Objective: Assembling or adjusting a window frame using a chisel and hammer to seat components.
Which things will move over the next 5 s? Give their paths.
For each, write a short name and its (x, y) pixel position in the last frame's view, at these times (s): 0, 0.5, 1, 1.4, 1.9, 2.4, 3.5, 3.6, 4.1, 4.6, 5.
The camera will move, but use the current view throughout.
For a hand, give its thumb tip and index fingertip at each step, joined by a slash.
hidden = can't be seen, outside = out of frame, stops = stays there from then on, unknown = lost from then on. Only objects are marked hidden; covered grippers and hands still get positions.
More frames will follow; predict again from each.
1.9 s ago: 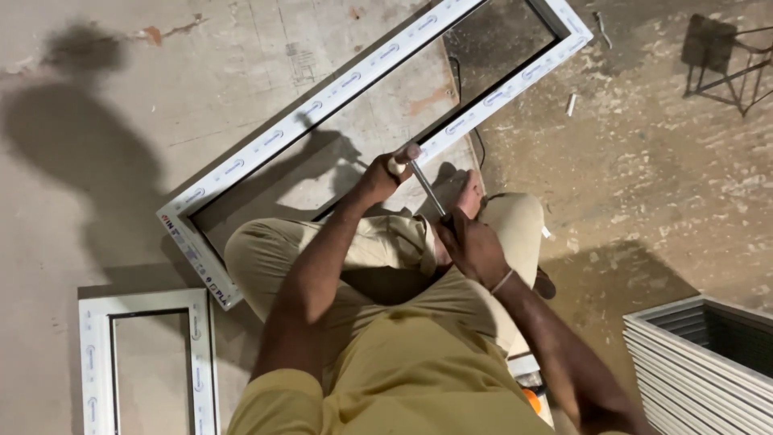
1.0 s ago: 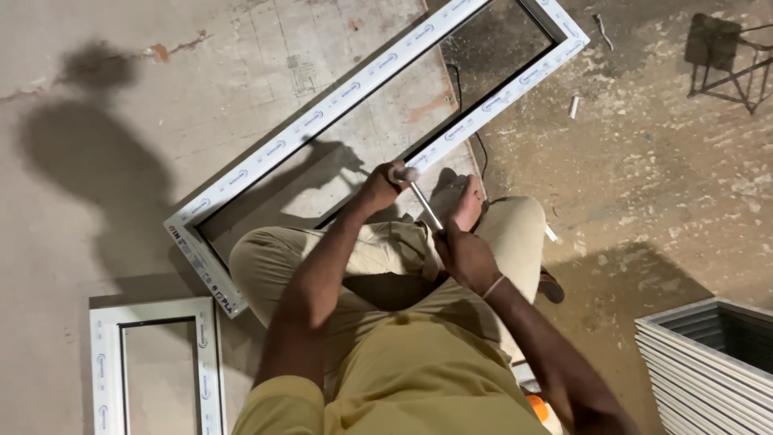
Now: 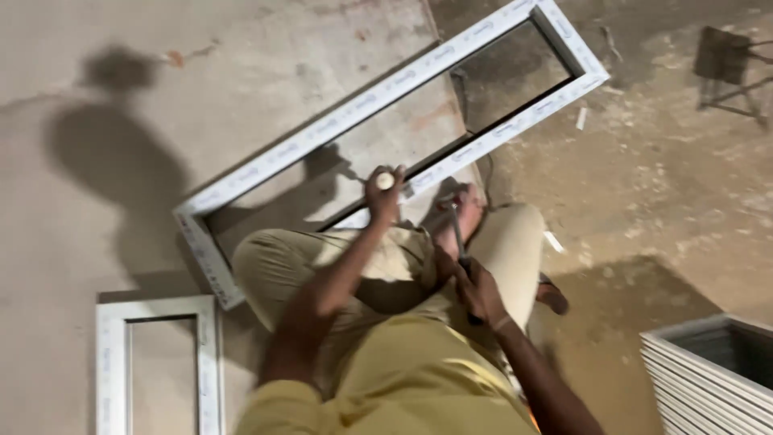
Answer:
chisel with cream handle: (386, 182) (388, 153) outside (429, 118) (437, 133) (428, 131) (440, 142) (443, 145) (447, 150) stops
red-faced hammer with black grip: (460, 242) (415, 249) (415, 218) (453, 258) (458, 255) (458, 254) (528, 198) (535, 220) (611, 260) (538, 218) (547, 244)
left hand: (410, 174)/(400, 186) (414, 149)/(400, 161) outside (440, 120)/(437, 108) (442, 144)/(447, 132) (435, 138)/(435, 128) (448, 158)/(447, 149) (451, 158)/(448, 149) stops
right hand: (457, 269)/(457, 273) (423, 267)/(428, 254) (422, 244)/(430, 237) (452, 277)/(452, 287) (455, 272)/(453, 284) (455, 271)/(452, 284) (494, 230)/(495, 228) (499, 219)/(495, 218) (538, 228)/(532, 223) (508, 222)/(507, 216) (504, 230)/(500, 228)

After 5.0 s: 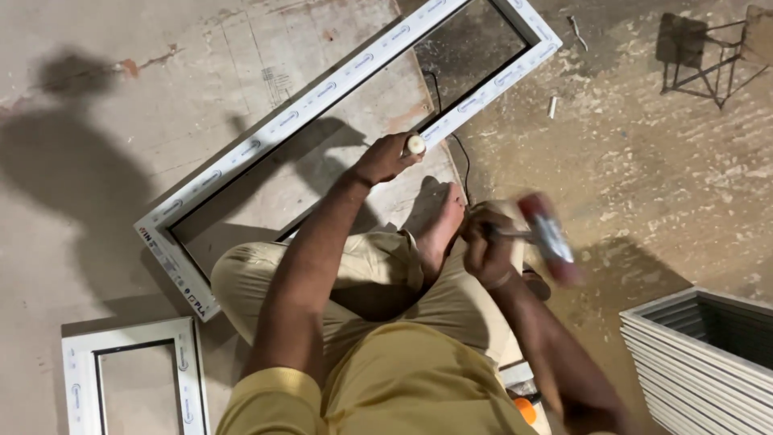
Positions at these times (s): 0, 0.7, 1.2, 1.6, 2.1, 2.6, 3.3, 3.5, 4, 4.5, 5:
chisel with cream handle: (414, 146) (411, 150) (412, 150) (409, 145) (405, 150) (405, 149) (396, 142) (388, 136) (384, 128) (258, 95) (413, 286)
red-faced hammer with black grip: (517, 234) (467, 182) (465, 177) (453, 177) (440, 183) (446, 191) (454, 215) (456, 171) (419, 169) (430, 211) (410, 240)
left hand: (419, 158)/(418, 146) (416, 158)/(412, 146) (412, 158)/(410, 147) (411, 159)/(411, 143) (411, 160)/(413, 143) (412, 159)/(411, 148) (408, 151)/(398, 141) (400, 145)/(391, 133) (393, 130)/(386, 121) (270, 114)/(242, 87) (397, 281)/(406, 262)
right hand: (473, 223)/(470, 221) (465, 222)/(474, 220) (464, 215)/(475, 213) (456, 213)/(466, 207) (444, 219)/(456, 213) (443, 217)/(456, 211) (450, 238)/(447, 245) (447, 198)/(453, 200) (430, 190)/(440, 182) (431, 231)/(432, 220) (424, 249)/(408, 254)

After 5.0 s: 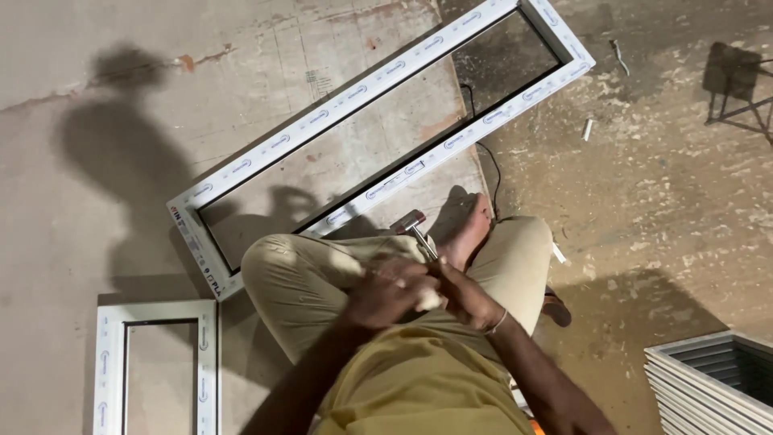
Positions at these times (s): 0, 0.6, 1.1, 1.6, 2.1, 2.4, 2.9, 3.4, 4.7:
long white window frame: (425, 163) (427, 159) (442, 167) (425, 192) (450, 215) (451, 218) (412, 182) (398, 192) (404, 191)
chisel with cream handle: (425, 296) (514, 280) (472, 293) (478, 280) (482, 271) (493, 276) (475, 244) (431, 229) (432, 236)
red-faced hammer with black grip: (428, 250) (446, 263) stops
left hand: (410, 289)/(421, 271) (352, 212)/(342, 192) (345, 241)/(331, 232) (358, 275)/(350, 276) (399, 310)/(389, 278) (396, 304)/(386, 271) (352, 274)/(354, 252) (390, 266)/(372, 233) (382, 213)/(380, 223)
right hand: (440, 261)/(424, 264) (499, 293)/(496, 301) (475, 312)/(476, 287) (490, 299)/(490, 270) (498, 293)/(487, 267) (505, 294)/(500, 270) (492, 270)/(480, 245) (451, 250)/(440, 228) (447, 258)/(440, 235)

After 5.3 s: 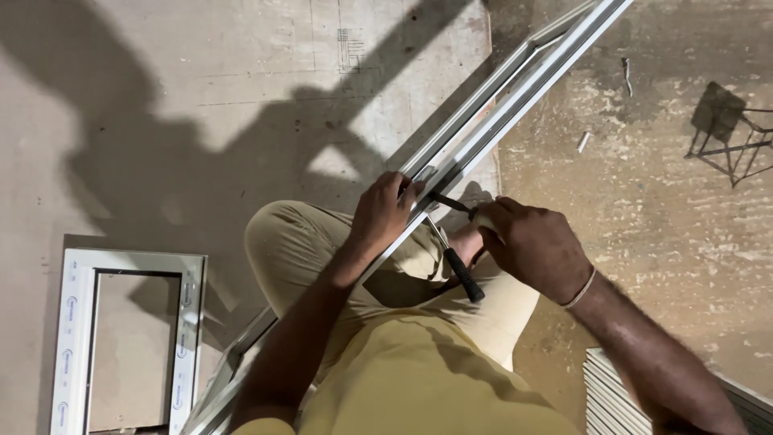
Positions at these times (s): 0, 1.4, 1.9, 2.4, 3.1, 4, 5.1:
long white window frame: (444, 175) (435, 184) (427, 179) (425, 171) (423, 172) (436, 158) (422, 169)
chisel with cream handle: (471, 213) (455, 229) (458, 223) (446, 217) (442, 227) (469, 200) (443, 214)
left hand: (415, 187)/(405, 188) (413, 182)/(406, 188) (418, 167)/(406, 178) (407, 164)/(392, 181) (408, 161)/(392, 183) (413, 154)/(406, 163) (405, 168)/(399, 180)
right hand: (486, 234)/(483, 220) (467, 254)/(461, 229) (478, 239)/(485, 232) (458, 238)/(462, 223) (457, 255)/(455, 226) (477, 227)/(477, 195) (453, 237)/(456, 220)

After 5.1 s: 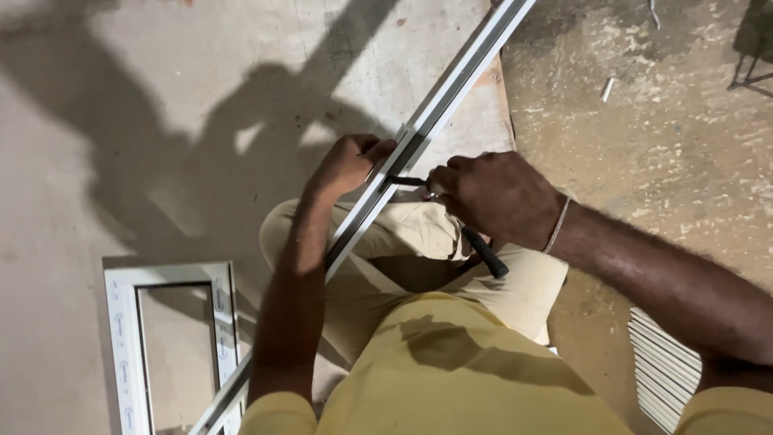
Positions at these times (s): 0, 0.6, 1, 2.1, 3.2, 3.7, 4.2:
long white window frame: (411, 145) (409, 148) (412, 156) (430, 148) (456, 142) (418, 132) (416, 146)
chisel with cream handle: (429, 184) (428, 198) (431, 203) (496, 242) (510, 245) (507, 241) (480, 232)
small white plastic cutout strip: (401, 135) (403, 134) (394, 126) (621, 21) stops
left hand: (393, 146)/(390, 160) (394, 137)/(382, 154) (384, 119)/(381, 137) (406, 206)/(376, 167) (409, 211)/(392, 174) (359, 174)/(347, 137) (369, 179)/(349, 163)
right hand: (443, 205)/(444, 188) (452, 226)/(441, 197) (458, 226)/(444, 193) (500, 256)/(486, 252) (513, 257)/(502, 251) (511, 256)/(502, 247) (486, 245)/(487, 226)

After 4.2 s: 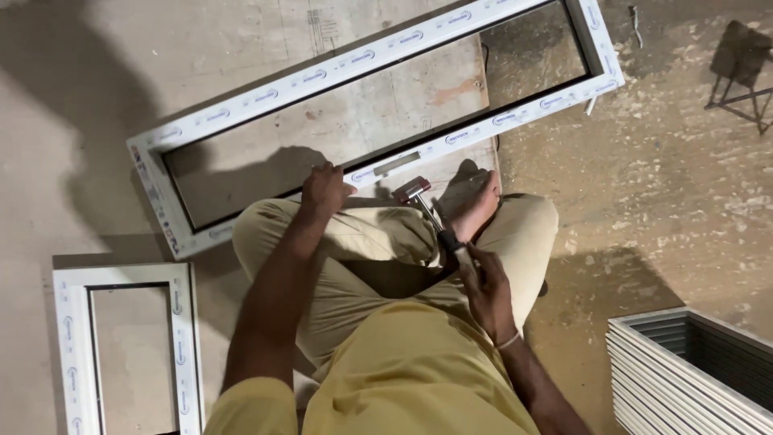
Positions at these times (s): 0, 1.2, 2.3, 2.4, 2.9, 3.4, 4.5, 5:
chisel with cream handle: (460, 251) (474, 139) (455, 130) (460, 138) (389, 144) (384, 155) (346, 116) (346, 117)
left hand: (356, 191)/(337, 173) (285, 243)/(295, 251) (277, 247)/(292, 264) (278, 247)/(293, 265) (281, 248)/(297, 266) (281, 248)/(298, 266) stops
right hand: (465, 264)/(467, 245) (443, 140)/(444, 141) (438, 144)/(445, 146) (437, 150)/(442, 154) (365, 156)/(371, 154) (368, 166)/(376, 162) (349, 135)/(358, 136) (351, 136)/(358, 139)

